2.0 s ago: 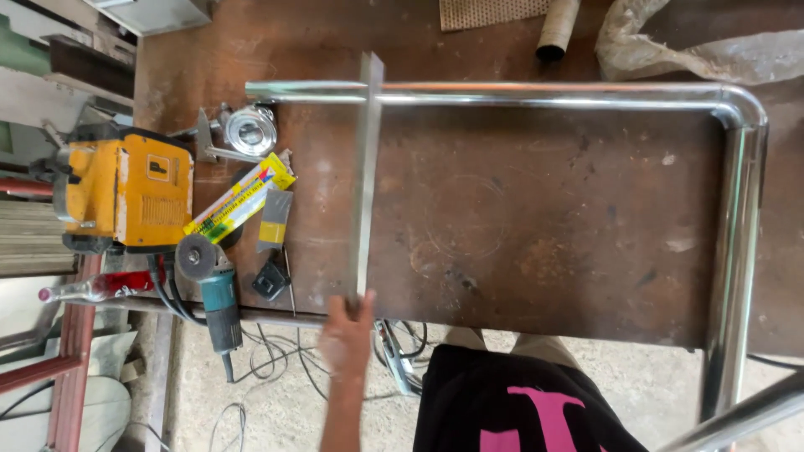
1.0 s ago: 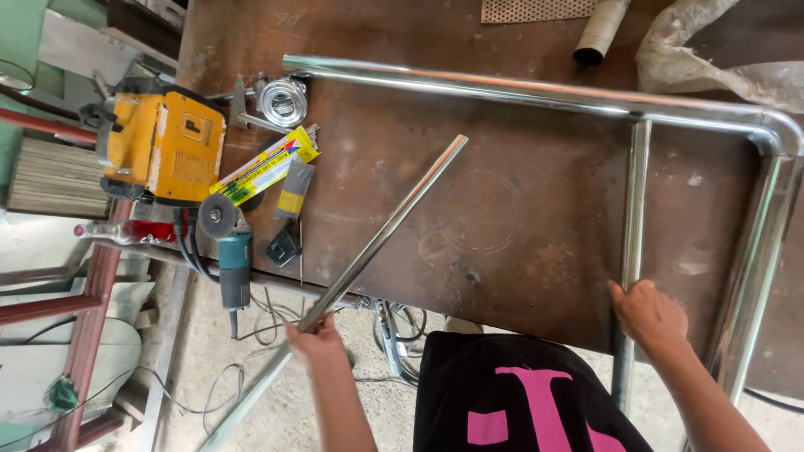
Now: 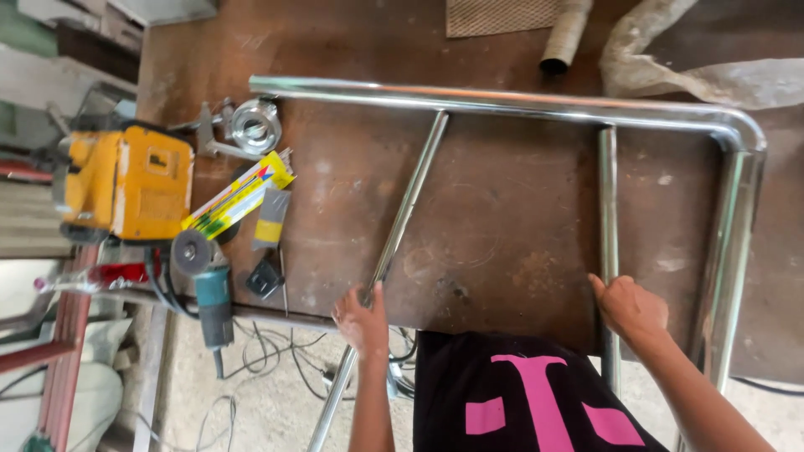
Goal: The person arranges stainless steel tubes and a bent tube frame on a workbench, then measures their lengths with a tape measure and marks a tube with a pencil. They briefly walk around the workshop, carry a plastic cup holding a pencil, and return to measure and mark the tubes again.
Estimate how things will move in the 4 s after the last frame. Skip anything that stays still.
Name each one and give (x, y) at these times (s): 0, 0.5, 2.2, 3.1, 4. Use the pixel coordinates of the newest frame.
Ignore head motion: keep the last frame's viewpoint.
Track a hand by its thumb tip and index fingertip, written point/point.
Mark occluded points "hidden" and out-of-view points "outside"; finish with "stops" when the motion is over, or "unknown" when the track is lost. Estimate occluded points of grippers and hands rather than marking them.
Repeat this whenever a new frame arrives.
straight stainless steel tube: (377, 279) (386, 266) (410, 311) (547, 449) outside
straight stainless steel tube: (609, 289) (607, 298) outside (759, 432) (623, 432)
left hand: (373, 288)/(367, 296) (396, 282)/(377, 269) (430, 322)/(405, 318) outside outside
right hand: (594, 275)/(621, 303) (588, 282)/(614, 306) outside outside/(801, 407) (635, 430)/(598, 423)

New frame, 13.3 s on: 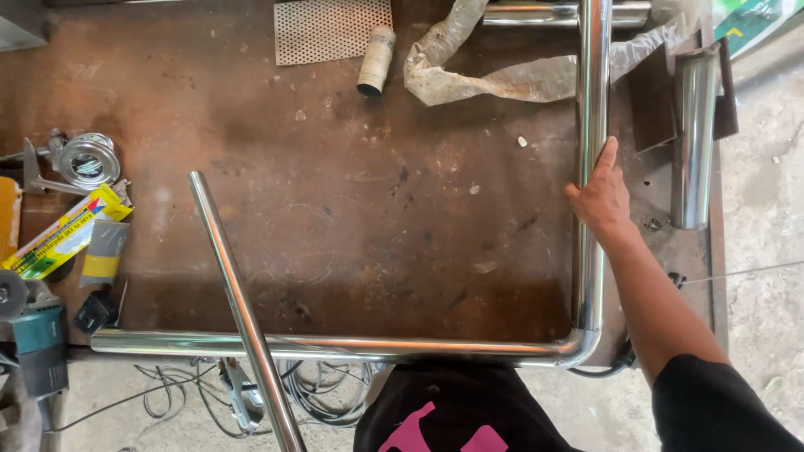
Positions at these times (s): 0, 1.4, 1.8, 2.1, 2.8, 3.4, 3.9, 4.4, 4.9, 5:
L-shaped bent steel tube frame: (459, 352) (478, 164) (459, 163) (463, 159) (464, 149) (458, 135) stops
straight stainless steel tube: hidden outside outside outside outside outside outside (190, 369) (277, 303) (286, 282)
straight stainless steel tube: hidden (279, 425) (272, 429) (274, 439) (280, 444) (304, 439) (362, 282) (645, 346) (542, 359) (537, 360)
right hand: (571, 188)/(617, 140) (705, 233)/(697, 219) (623, 294)/(610, 281) (583, 287)/(576, 285) (588, 238)/(614, 219) (518, 237)/(535, 225) (359, 258)/(356, 241) (684, 311)/(662, 274) (532, 361)/(546, 334) (523, 369)/(536, 344)

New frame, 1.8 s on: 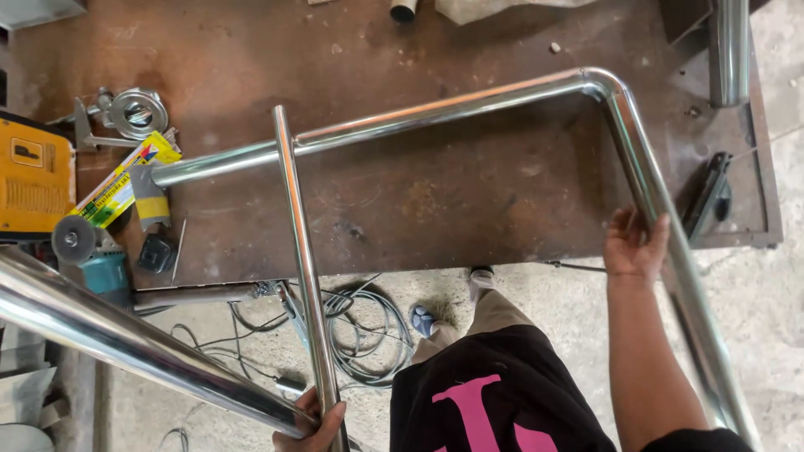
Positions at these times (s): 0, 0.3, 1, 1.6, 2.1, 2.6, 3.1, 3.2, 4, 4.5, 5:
L-shaped bent steel tube frame: (490, 100) (494, 93) (492, 91) (486, 74) (486, 74) (486, 74) (486, 74) (486, 74) (486, 74) (486, 72) (494, 81)
straight stainless steel tube: (258, 404) (253, 430) (213, 445) (283, 413) (242, 355) (252, 282) (323, 237) (330, 217) (338, 161) (477, 101) (477, 101)
straight stainless steel tube: (323, 370) (324, 386) (329, 392) (356, 371) (408, 197) (708, 224) (588, 286) (582, 289) (552, 293) (542, 281) (527, 294)
left hand: (339, 415)/(323, 391) (343, 434)/(323, 407) (353, 449)/(329, 423) (377, 427)/(351, 396) (316, 365)/(311, 355) (274, 304)/(272, 311) (347, 246)/(317, 245) (351, 236)/(321, 233) (357, 178)/(352, 163) (478, 98)/(478, 67) (489, 110)/(516, 89)
right hand: (671, 214)/(656, 207) (627, 210)/(620, 211) (628, 167)/(656, 144) (555, 170)/(572, 155) (404, 170)/(399, 157) (751, 177)/(724, 145) (578, 288)/(590, 263) (569, 297)/(580, 276) (539, 292)/(552, 278) (525, 280)/(545, 262) (509, 283)/(529, 269)

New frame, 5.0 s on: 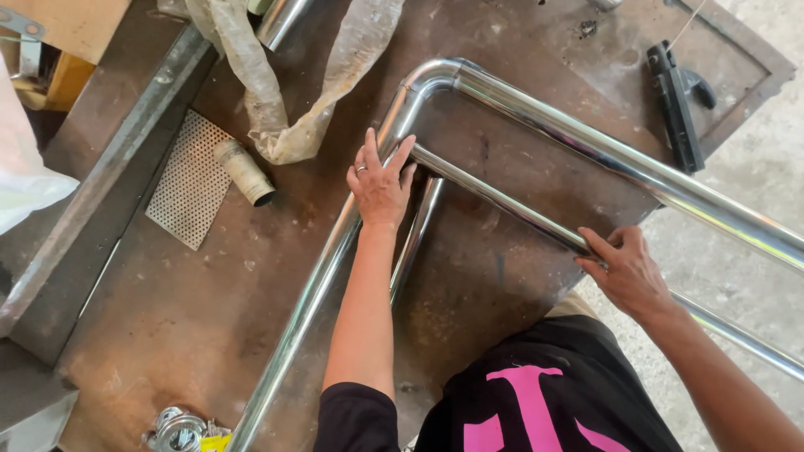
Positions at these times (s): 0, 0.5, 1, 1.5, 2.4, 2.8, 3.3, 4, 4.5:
L-shaped bent steel tube frame: (387, 138) (386, 147) (390, 140) (395, 140) (376, 173) (379, 177) (374, 187) (375, 165) (379, 168)
straight stainless steel tube: (603, 255) (603, 265) (606, 261) (607, 265) (598, 240) (613, 233) (618, 248) (629, 262) (634, 266)
left hand: (412, 171)/(410, 140) (400, 166)/(404, 140) (407, 169)/(382, 130) (403, 165)/(382, 132) (395, 163)/(398, 169) (375, 159)/(400, 167) (362, 165)/(396, 170) (360, 156)/(392, 172) (367, 168)/(400, 177)
right hand: (579, 262)/(581, 231) (621, 289)/(631, 263) (622, 287)/(625, 259) (618, 290)/(621, 265) (625, 273)/(629, 242) (637, 264)/(641, 235) (630, 270)/(631, 242) (621, 278)/(621, 252) (631, 283)/(626, 256)

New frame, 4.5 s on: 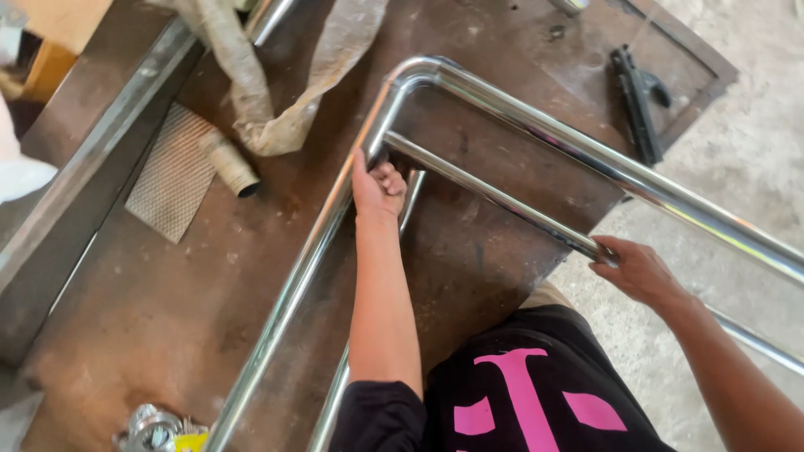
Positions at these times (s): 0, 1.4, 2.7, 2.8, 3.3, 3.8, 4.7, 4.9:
L-shaped bent steel tube frame: (361, 153) (336, 147) (329, 156) stops
straight stainless steel tube: (339, 383) (339, 383) (341, 360) (336, 377) outside outside (399, 357) (361, 346)
straight stainless steel tube: (597, 251) (562, 250) (552, 223) (551, 221) (553, 224) (512, 368) hidden hidden
left hand: (348, 151)/(381, 162) (258, 295)/(233, 275) (352, 351)/(322, 344) (345, 354)/(314, 349) outside outside outside outside
right hand: (595, 270)/(591, 246) (563, 264)/(564, 238) (553, 234)/(549, 199) (554, 233)/(550, 198) (545, 235)/(555, 198) outside/(440, 428) (422, 362)/(432, 347) (384, 351)/(392, 332)

